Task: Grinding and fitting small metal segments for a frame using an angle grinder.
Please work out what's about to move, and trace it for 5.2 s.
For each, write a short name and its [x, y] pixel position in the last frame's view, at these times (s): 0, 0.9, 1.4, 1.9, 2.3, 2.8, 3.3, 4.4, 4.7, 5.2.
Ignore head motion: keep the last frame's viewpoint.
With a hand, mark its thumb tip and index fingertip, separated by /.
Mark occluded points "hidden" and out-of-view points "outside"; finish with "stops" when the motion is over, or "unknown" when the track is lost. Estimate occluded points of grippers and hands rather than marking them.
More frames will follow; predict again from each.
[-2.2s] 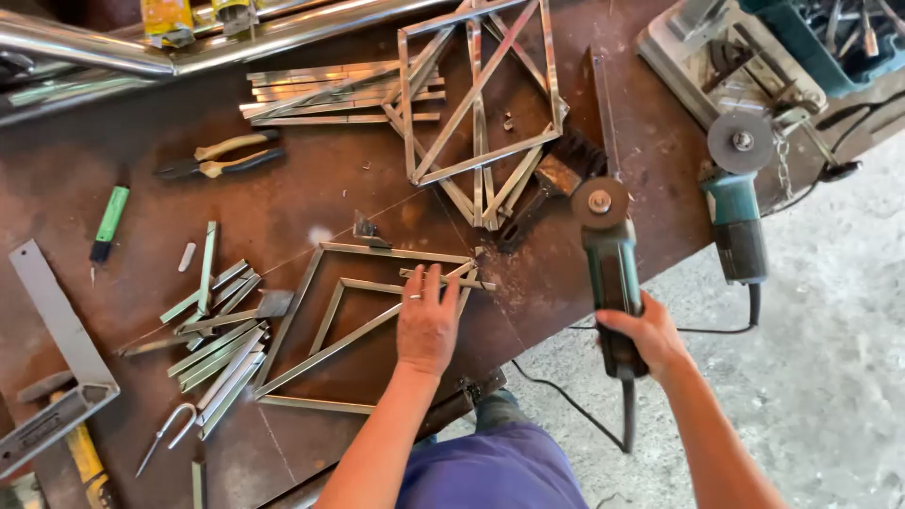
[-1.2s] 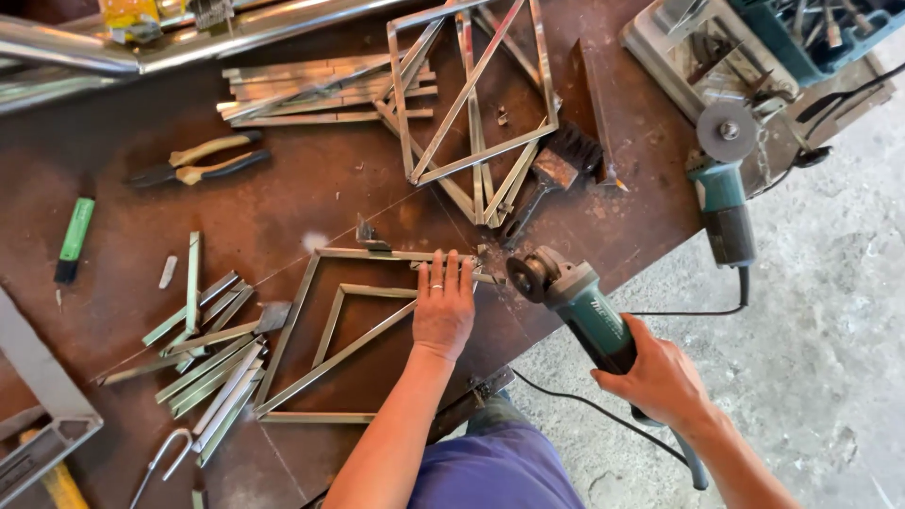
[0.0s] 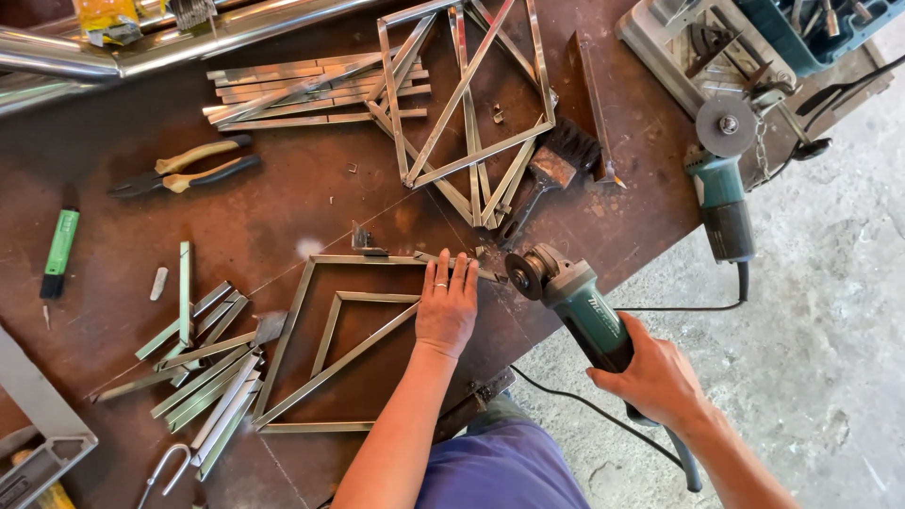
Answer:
right hand: [594, 376]/[614, 315] [594, 373]/[617, 314] [583, 372]/[608, 317] [572, 372]/[598, 315] [573, 368]/[599, 313] [574, 369]/[598, 314] [573, 367]/[602, 311] stops

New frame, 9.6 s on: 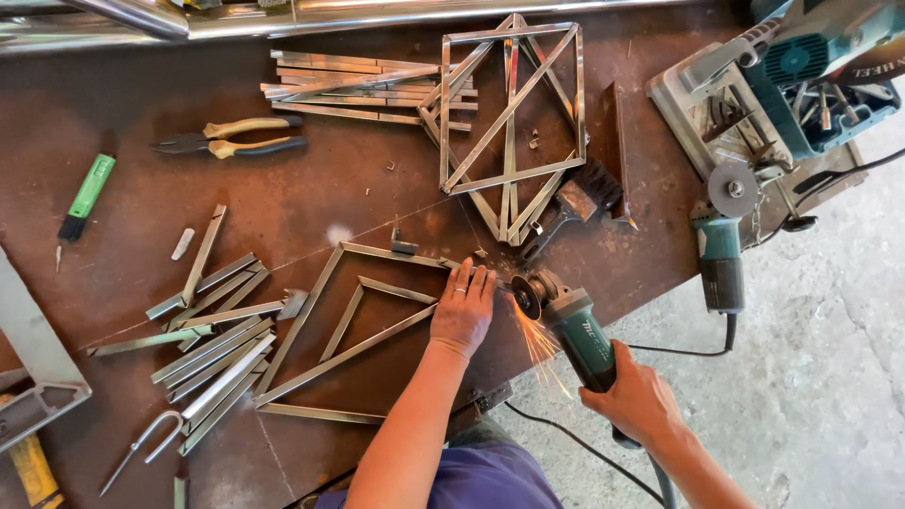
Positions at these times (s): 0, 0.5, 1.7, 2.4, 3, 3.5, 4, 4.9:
green Makita angle grinder: [583, 342] [579, 331] [579, 335] [599, 339] [615, 353] [644, 366] [613, 335] [575, 302]
short metal channel segment: [475, 274] [473, 274] [472, 274] [477, 276] [465, 275] [528, 298] [485, 296] [482, 289]
left hand: [487, 293]/[490, 270] [486, 292]/[489, 270] [485, 291]/[487, 269] [483, 292]/[489, 274] [483, 279]/[468, 297] [534, 307]/[525, 321] [489, 302]/[477, 308] [485, 297]/[477, 305]
right hand: [587, 394]/[611, 342] [584, 384]/[606, 334] [584, 387]/[604, 340] [591, 391]/[616, 353] [609, 404]/[632, 364] [635, 413]/[655, 387] [614, 388]/[633, 345] [575, 355]/[597, 306]

